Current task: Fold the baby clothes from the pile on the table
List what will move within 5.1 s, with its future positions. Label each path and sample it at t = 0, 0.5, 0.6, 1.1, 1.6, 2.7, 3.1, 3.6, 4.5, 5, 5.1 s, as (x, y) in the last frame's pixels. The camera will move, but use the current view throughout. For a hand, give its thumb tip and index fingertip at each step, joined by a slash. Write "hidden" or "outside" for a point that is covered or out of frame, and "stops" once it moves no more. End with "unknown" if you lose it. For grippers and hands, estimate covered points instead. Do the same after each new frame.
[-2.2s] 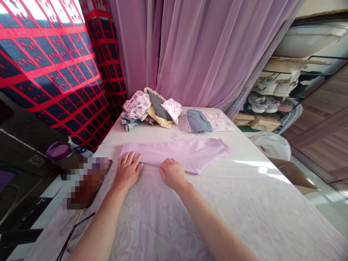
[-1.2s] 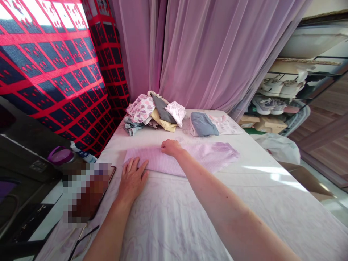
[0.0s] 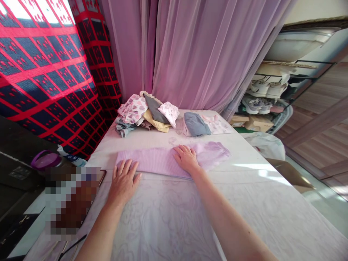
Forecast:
left hand: (138, 174)/(137, 163) (136, 173)/(136, 162) (136, 173)/(136, 162) (150, 170)/(148, 161) (194, 183)/(194, 174) (192, 161)/(198, 151) (192, 162)/(195, 161) (192, 161)/(192, 153) stops
right hand: (175, 154)/(173, 149) (189, 156)/(187, 149) (193, 156)/(190, 150) (200, 161)/(197, 156) (202, 161)/(197, 156) (210, 157)/(204, 157) (209, 142)/(203, 141) (205, 141)/(204, 139) (216, 147)/(221, 148) (224, 149)/(224, 146) (223, 146)/(224, 145)

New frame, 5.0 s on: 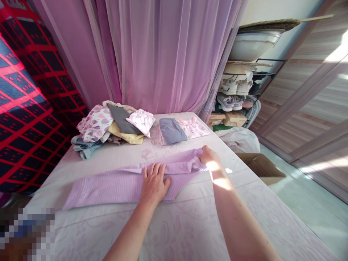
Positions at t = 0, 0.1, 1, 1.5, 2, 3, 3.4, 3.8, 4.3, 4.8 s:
lilac ribbed baby pants: (140, 182) (140, 182) (140, 181) (139, 182) (151, 178) (154, 179) (155, 180) (151, 181) stops
left hand: (166, 177)/(167, 165) (166, 177)/(166, 165) (164, 176)/(164, 167) (165, 176)/(163, 165) (154, 181)/(151, 168) (137, 179)/(131, 168) (129, 179)/(125, 169) (85, 186)/(80, 185) (79, 183)/(75, 190) (77, 185)/(73, 191)
right hand: (201, 156)/(202, 151) (199, 153)/(202, 150) (195, 154)/(198, 147) (171, 166)/(172, 158) (194, 154)/(194, 151) (203, 153)/(203, 150) (198, 152)/(199, 147) (188, 160)/(190, 154) (187, 164)/(187, 158) (188, 165)/(187, 161)

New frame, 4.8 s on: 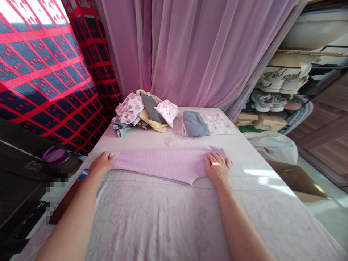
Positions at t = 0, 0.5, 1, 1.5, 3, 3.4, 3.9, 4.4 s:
lilac ribbed baby pants: (170, 164) (172, 163) (172, 163) (169, 160) (166, 181) (166, 180) (170, 182) (165, 182)
left hand: (114, 155)/(111, 158) (133, 159)/(133, 151) (141, 165)/(140, 157) (177, 187)/(179, 172) (115, 159)/(110, 159) (112, 161)/(110, 156) (115, 163)/(113, 159) (112, 163)/(111, 163)
right hand: (207, 158)/(206, 154) (192, 168)/(191, 158) (189, 188)/(184, 174) (189, 173)/(184, 172) (216, 173)/(219, 177) (227, 182)/(228, 172) (228, 179)/(226, 170) (185, 162)/(184, 162)

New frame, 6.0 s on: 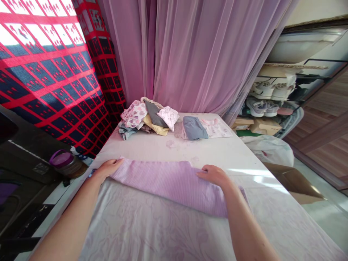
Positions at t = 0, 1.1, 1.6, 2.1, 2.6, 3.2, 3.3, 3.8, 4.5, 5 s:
lilac ribbed baby pants: (171, 181) (170, 175) (168, 153) (168, 152) (171, 152) stops
left hand: (124, 160)/(122, 165) (120, 152)/(118, 154) (124, 151)/(123, 150) (122, 155)/(111, 147) (139, 158)/(137, 150) (138, 160)/(139, 154) (144, 164)/(145, 157) (153, 170)/(151, 159) (149, 178)/(147, 168) (148, 180)/(147, 170)
right hand: (198, 172)/(202, 174) (229, 163)/(227, 152) (211, 144)/(217, 140) (213, 146)/(218, 141) (188, 153)/(190, 146) (196, 162)/(193, 157) (193, 166)/(188, 161) (193, 169)/(190, 162) (198, 179)/(194, 171) (197, 180)/(194, 173)

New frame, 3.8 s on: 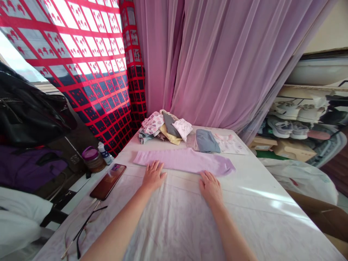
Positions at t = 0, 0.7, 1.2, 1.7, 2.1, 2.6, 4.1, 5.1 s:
left hand: (164, 173)/(163, 163) (159, 180)/(159, 171) (158, 181)/(158, 172) (157, 183)/(157, 173) (157, 182)/(157, 173) (158, 182)/(158, 172) (158, 179)/(157, 168) (159, 177)/(160, 169)
right hand: (202, 180)/(199, 173) (206, 189)/(203, 182) (206, 191)/(203, 183) (208, 196)/(203, 190) (210, 195)/(205, 190) (211, 193)/(207, 189) (211, 194)/(208, 191) (169, 152)/(167, 151)

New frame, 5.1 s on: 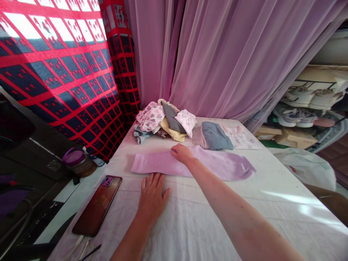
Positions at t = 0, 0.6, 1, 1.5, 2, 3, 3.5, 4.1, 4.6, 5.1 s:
left hand: (166, 188)/(165, 175) (167, 188)/(165, 175) (156, 184)/(150, 170) (151, 183)/(145, 170) (149, 182)/(140, 172) (146, 178)/(142, 169) (140, 177)/(134, 167) (141, 178)/(138, 170) (143, 179)/(146, 170) (143, 179)/(146, 171)
right hand: (173, 152)/(171, 150) (172, 150)/(172, 151) (161, 153)/(160, 152) (158, 151)/(158, 152) (152, 166)/(151, 160) (192, 179)/(193, 167) (239, 170)/(240, 162) (247, 167)/(249, 163) (224, 169)/(224, 160) (217, 173)/(216, 163)

